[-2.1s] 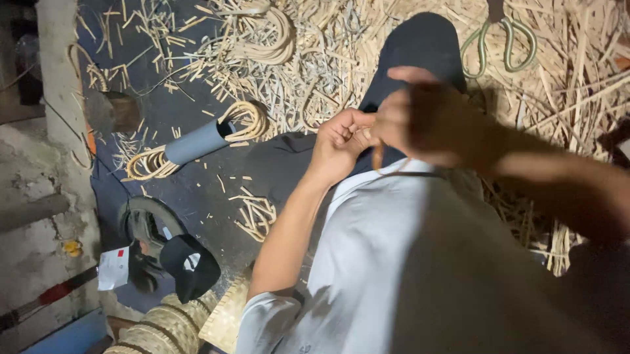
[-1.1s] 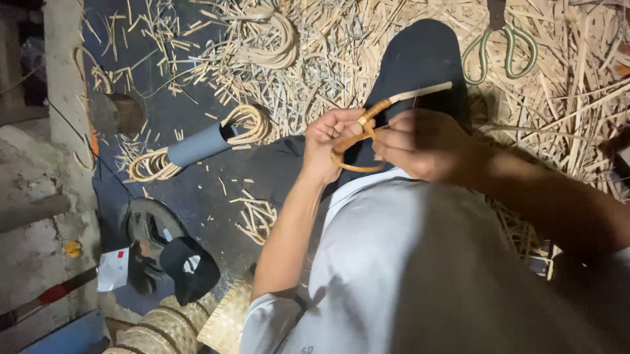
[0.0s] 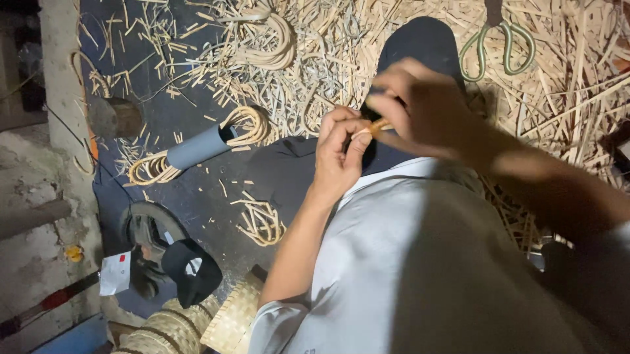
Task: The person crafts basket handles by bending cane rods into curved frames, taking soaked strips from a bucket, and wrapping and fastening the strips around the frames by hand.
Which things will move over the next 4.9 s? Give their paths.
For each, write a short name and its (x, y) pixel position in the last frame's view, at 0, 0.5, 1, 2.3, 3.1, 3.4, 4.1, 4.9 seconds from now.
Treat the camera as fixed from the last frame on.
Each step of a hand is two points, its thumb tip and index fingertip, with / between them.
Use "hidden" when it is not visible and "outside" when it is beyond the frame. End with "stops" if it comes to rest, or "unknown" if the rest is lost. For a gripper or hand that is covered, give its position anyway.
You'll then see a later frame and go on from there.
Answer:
U-shaped cane handle frame: (376, 126) (377, 113) (382, 123) (375, 110) (371, 101) (374, 104) (372, 97) (378, 101)
thin brown wrapping strip: (384, 125) (381, 155) (364, 167) (349, 196) (381, 95) (390, 106) (413, 133) (399, 162)
left hand: (367, 134)/(365, 125) (361, 128)/(362, 122) (375, 130)/(375, 128) (359, 122)/(361, 112) (355, 118)/(356, 110) (357, 119)/(359, 113) (358, 119)/(360, 112) (362, 121)/(363, 114)
right hand: (371, 112)/(380, 101) (527, 63)/(524, 52) (397, 148)/(386, 140) (406, 129)/(410, 123) (466, 109)/(464, 103) unknown

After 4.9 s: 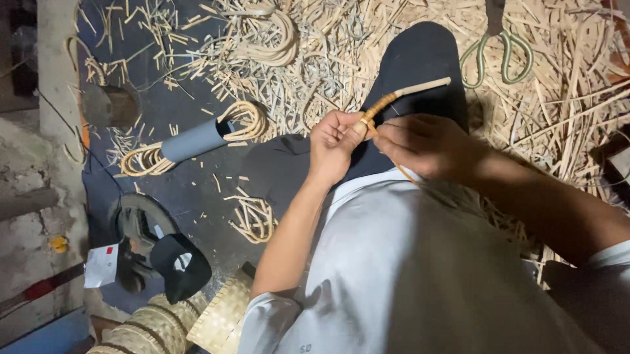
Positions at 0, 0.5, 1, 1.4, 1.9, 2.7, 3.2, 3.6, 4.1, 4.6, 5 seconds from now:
U-shaped cane handle frame: (378, 106) (383, 130) (383, 133) (400, 125) (397, 109) (410, 135) (353, 127) (340, 110) (347, 130) (356, 145) (352, 148)
thin brown wrapping strip: (399, 166) (391, 131) (383, 90) (399, 106) (400, 157) (430, 195) (353, 140) (331, 134) (346, 132) (367, 133) (377, 139)
left hand: (361, 125)/(363, 118) (386, 141)/(384, 139) (384, 143)/(372, 133) (384, 136)/(385, 127) (375, 132)/(377, 124) (416, 202)/(434, 195) (334, 139)/(335, 126) (315, 125)/(320, 116) (326, 150)/(334, 133) (337, 159)/(344, 145) (337, 163)/(346, 150)
right hand: (392, 149)/(378, 140) (387, 121)/(385, 115) (386, 117)/(397, 129) (413, 99)/(424, 118) (582, 73)/(586, 74) (441, 208)/(441, 203) (361, 155)/(358, 148) (342, 146)/(342, 139) (360, 136)/(355, 132) (370, 140)/(371, 138) (388, 150)/(380, 155)

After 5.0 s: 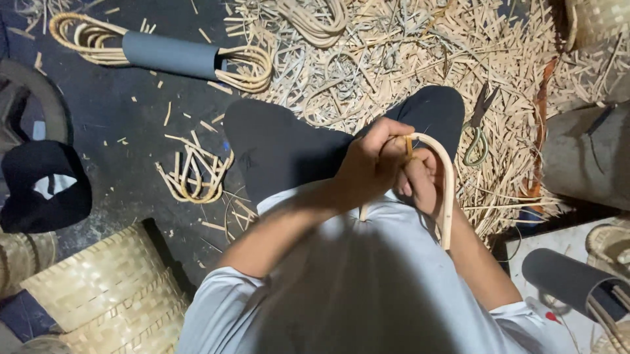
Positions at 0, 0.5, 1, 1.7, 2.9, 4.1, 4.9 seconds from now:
U-shaped cane handle frame: (418, 137) (415, 142) (424, 109) (393, 115) (391, 111) (385, 125) (381, 126)
thin brown wrapping strip: (408, 148) (407, 128) (409, 122) (382, 126) (387, 130) (380, 144) (386, 137)
left hand: (398, 144)/(407, 138) (400, 145)/(399, 141) (399, 116)/(407, 101) (378, 122)/(382, 112) (372, 118)/(382, 113) (365, 126)/(374, 125) (361, 132)/(373, 124)
right hand: (413, 160)/(403, 162) (417, 129)/(420, 119) (408, 134)/(403, 127) (392, 140)/(385, 144) (396, 147)/(392, 153) (386, 161)/(385, 150) (389, 147)/(384, 150)

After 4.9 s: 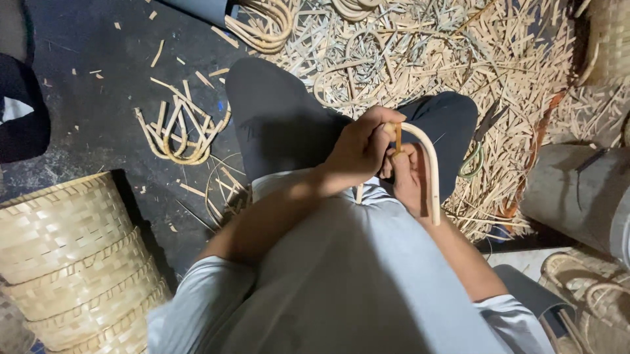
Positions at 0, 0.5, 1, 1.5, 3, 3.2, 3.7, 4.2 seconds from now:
U-shaped cane handle frame: (408, 128) (411, 143) (424, 132) (464, 124) (416, 125) (414, 122) (412, 127) (416, 142)
thin brown wrapping strip: (398, 140) (408, 125) (419, 145) (441, 140) (403, 137) (403, 136) (404, 135) (417, 141)
left hand: (385, 128)/(400, 123) (397, 139)/(399, 137) (404, 137)/(410, 128) (431, 128)/(451, 110) (400, 124)/(405, 121) (392, 125)/(403, 116) (389, 125)/(405, 121) (401, 138)/(404, 133)
right hand: (399, 151)/(391, 152) (416, 122)/(422, 119) (424, 159)/(432, 150) (445, 164)/(442, 160) (404, 169)/(400, 153) (400, 161)/(392, 157) (404, 144)/(397, 141) (425, 139)/(428, 135)

